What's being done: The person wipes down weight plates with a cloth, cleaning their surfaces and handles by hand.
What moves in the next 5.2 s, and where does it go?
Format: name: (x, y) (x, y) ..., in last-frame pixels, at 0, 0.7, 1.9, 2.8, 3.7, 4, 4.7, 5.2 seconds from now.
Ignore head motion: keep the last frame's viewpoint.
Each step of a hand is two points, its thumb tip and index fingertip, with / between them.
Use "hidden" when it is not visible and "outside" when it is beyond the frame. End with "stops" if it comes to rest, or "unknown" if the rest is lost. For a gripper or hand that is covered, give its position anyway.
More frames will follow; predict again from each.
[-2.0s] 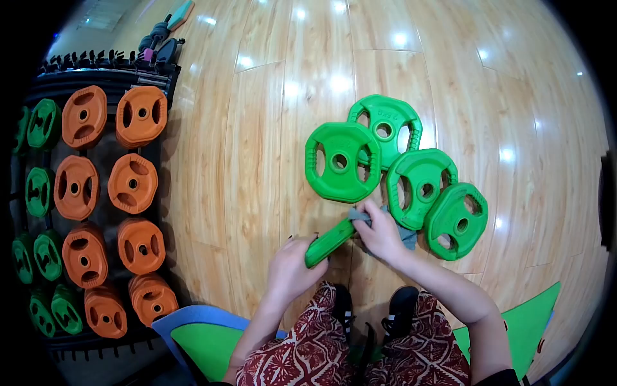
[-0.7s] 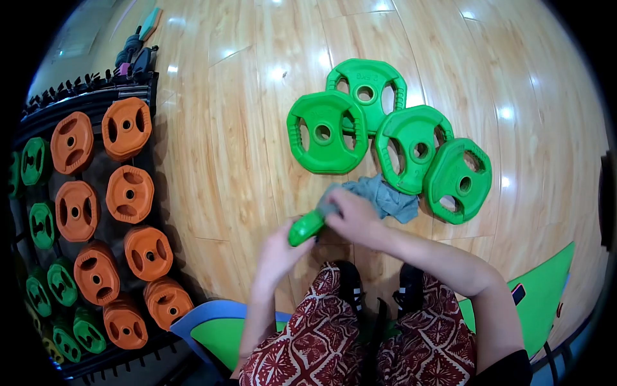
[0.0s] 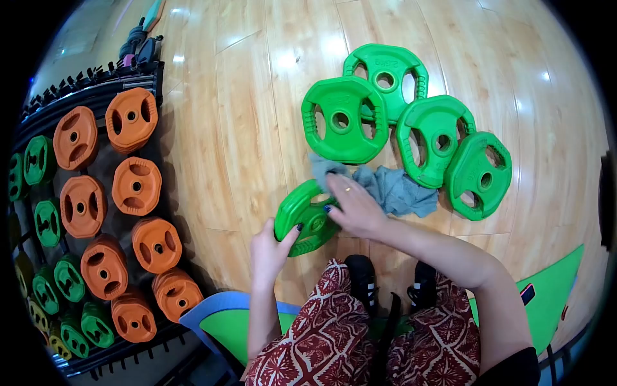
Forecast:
green weight plate: (308, 218) (309, 224) (319, 230) (312, 234) (312, 234) (312, 234) (323, 229) (323, 228)
gray-blue cleaning cloth: (382, 189) (375, 187) (378, 191) (367, 187) (370, 186) (369, 186) (380, 189) (386, 188)
left hand: (298, 228)/(282, 229) (298, 236)/(286, 238) (317, 253)/(303, 241) (308, 250)/(289, 245) (310, 248)/(290, 239) (307, 248)/(288, 240) (324, 256)/(300, 246) (323, 256)/(301, 247)
right hand: (330, 208)/(330, 177) (331, 211)/(328, 179) (344, 224)/(328, 211) (321, 209)/(303, 197) (321, 205)/(304, 192) (310, 204)/(296, 193) (328, 206)/(334, 182) (346, 200)/(340, 183)

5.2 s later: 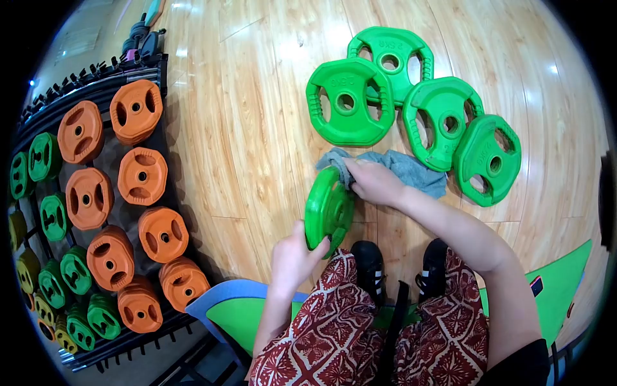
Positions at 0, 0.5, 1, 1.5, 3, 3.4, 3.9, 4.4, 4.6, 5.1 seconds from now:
green weight plate: (329, 211) (339, 213) (340, 210) (330, 199) (315, 211) (309, 215) (316, 213) (316, 213) (312, 214) (310, 206)
gray-blue cleaning cloth: (393, 171) (395, 173) (380, 177) (385, 164) (342, 189) (353, 177) (375, 175) (379, 171) (366, 179) (386, 171)
left hand: (328, 240)/(306, 231) (352, 247)/(322, 230) (321, 251)/(319, 220) (307, 206)/(289, 180) (311, 241)/(293, 229) (307, 233)/(292, 232) (305, 240)/(292, 242) (302, 240)/(294, 239) (298, 238)/(291, 238) (286, 210)/(288, 217)
right hand: (352, 183)/(346, 165) (352, 178)/(346, 161) (385, 178)/(367, 167) (339, 170)/(330, 146) (306, 238)/(290, 218) (316, 213)/(304, 187) (337, 192)/(329, 167) (352, 183)/(353, 165) (333, 217)/(327, 197) (371, 199)/(360, 180)

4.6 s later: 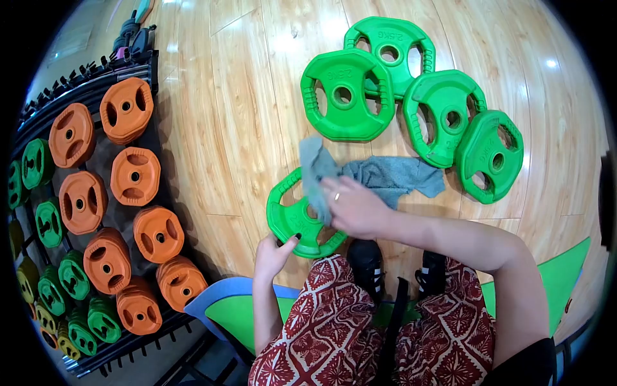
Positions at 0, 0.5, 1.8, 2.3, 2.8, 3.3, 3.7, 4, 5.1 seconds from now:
green weight plate: (308, 213) (307, 205) (298, 192) stops
green weight plate: (346, 96) (346, 96) (346, 96) (343, 95) (339, 104) (401, 181) (397, 187) (391, 194) (397, 182)
gray-blue cleaning cloth: (364, 177) (385, 168) (408, 184) (418, 192) (422, 195) (441, 201) (404, 215) (403, 191) (421, 162)
left hand: (295, 238)/(288, 236) (281, 208)/(283, 215) (322, 137)/(310, 138) (394, 129)/(375, 117) (373, 142)/(357, 131) (399, 230)/(388, 216) (388, 236)/(381, 218) (383, 234)/(376, 221) (392, 227)/(378, 214)
right hand: (330, 217)/(323, 196) (369, 196)/(358, 176) (407, 214)/(412, 207) (422, 227)/(424, 220) (443, 206)/(436, 202) (460, 199)/(457, 191) (389, 227)/(404, 215) (396, 195)/(413, 189) (420, 155)/(433, 160)

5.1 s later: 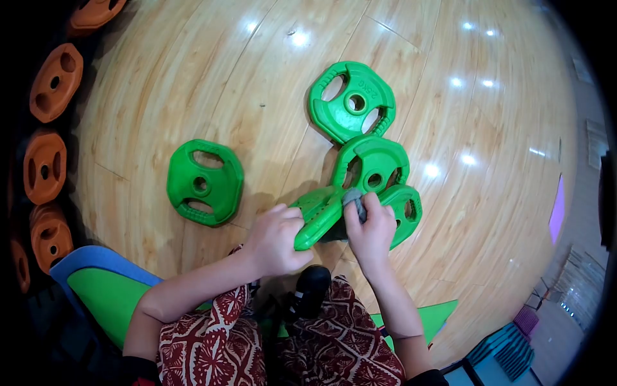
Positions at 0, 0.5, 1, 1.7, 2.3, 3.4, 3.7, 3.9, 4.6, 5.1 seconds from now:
green weight plate: (317, 214) (316, 216) (318, 218) (320, 217) (296, 220) (323, 209) (322, 206) (320, 206) (322, 206) (318, 209)
gray-blue cleaning cloth: (349, 208) (327, 237) (337, 230) (334, 230) (328, 212) (350, 237) (327, 232) (346, 203) (317, 239) (325, 228)
left hand: (304, 252)/(296, 238) (306, 256)/(301, 241) (307, 254)/(300, 239) (312, 250)/(305, 239) (284, 240)/(266, 224) (310, 248)/(297, 229) (309, 254)/(298, 235) (309, 248)/(293, 232) (316, 257)/(299, 241) (308, 256)/(294, 240)
right hand: (351, 203)/(360, 210) (325, 236)/(338, 237) (336, 224)/(347, 228) (328, 232)/(339, 231) (322, 214)/(334, 215) (346, 247)/(357, 247) (318, 240)/(334, 242) (340, 204)/(354, 207) (309, 248)/(324, 248) (321, 232)/(335, 235)

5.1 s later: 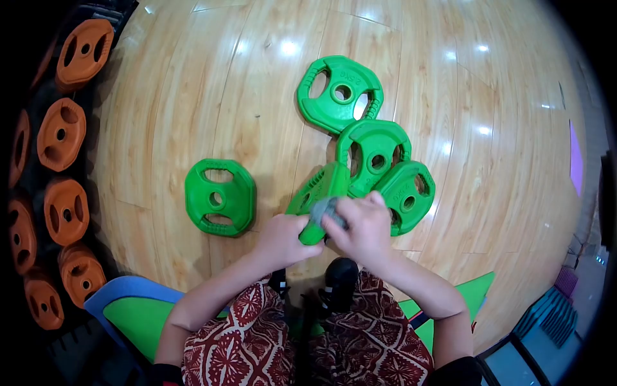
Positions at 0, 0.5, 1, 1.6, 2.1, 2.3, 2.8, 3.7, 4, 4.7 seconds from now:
green weight plate: (321, 198) (314, 201) (311, 206) (314, 200) (312, 199) (310, 203) (302, 208) (304, 197) (313, 189) (315, 195)
gray-blue cleaning cloth: (328, 212) (339, 189) (324, 210) (327, 199) (333, 193) (312, 218) (310, 230) (318, 203) (313, 211) (343, 188)
left hand: (322, 246)/(306, 233) (318, 243)/(305, 230) (312, 260)/(296, 244) (315, 242)/(308, 230) (314, 241)/(309, 227) (309, 251)/(305, 237) (300, 256)/(302, 239) (292, 244)/(284, 221) (309, 235)/(300, 183) (306, 234)/(305, 188)
right hand: (325, 218)/(339, 218) (332, 190)/(346, 194) (320, 215)/(334, 218) (320, 205)/(336, 204) (329, 197)/(340, 203) (309, 225)/(320, 229) (292, 251)/(304, 253) (310, 213)/(326, 170) (306, 217)/(326, 170) (343, 175)/(352, 175)

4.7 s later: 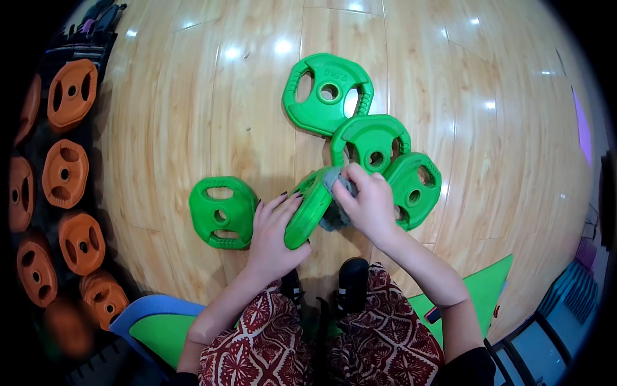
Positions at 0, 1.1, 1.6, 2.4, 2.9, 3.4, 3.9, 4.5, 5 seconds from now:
green weight plate: (310, 206) (310, 207) (313, 205) (314, 201) (314, 197) (321, 195) (316, 196) (303, 199) (307, 193)
gray-blue cleaning cloth: (336, 196) (337, 192) (345, 199) (348, 209) (366, 211) (378, 212) (384, 213) (356, 222) (379, 206)
left hand: (306, 245)/(299, 199) (306, 244)/(303, 202) (312, 243)/(307, 200) (308, 241)/(306, 196) (304, 235)/(304, 201) (310, 237)/(305, 195) (309, 237)/(307, 200) (306, 227)/(299, 203) (305, 231)/(296, 198)
right hand: (335, 182)/(345, 181) (338, 201)/(345, 201) (343, 195)/(352, 195) (341, 208)/(345, 189) (330, 220)/(333, 205) (311, 227)/(324, 229) (316, 201)/(326, 206) (321, 171)/(333, 176) (308, 202)/(320, 204)

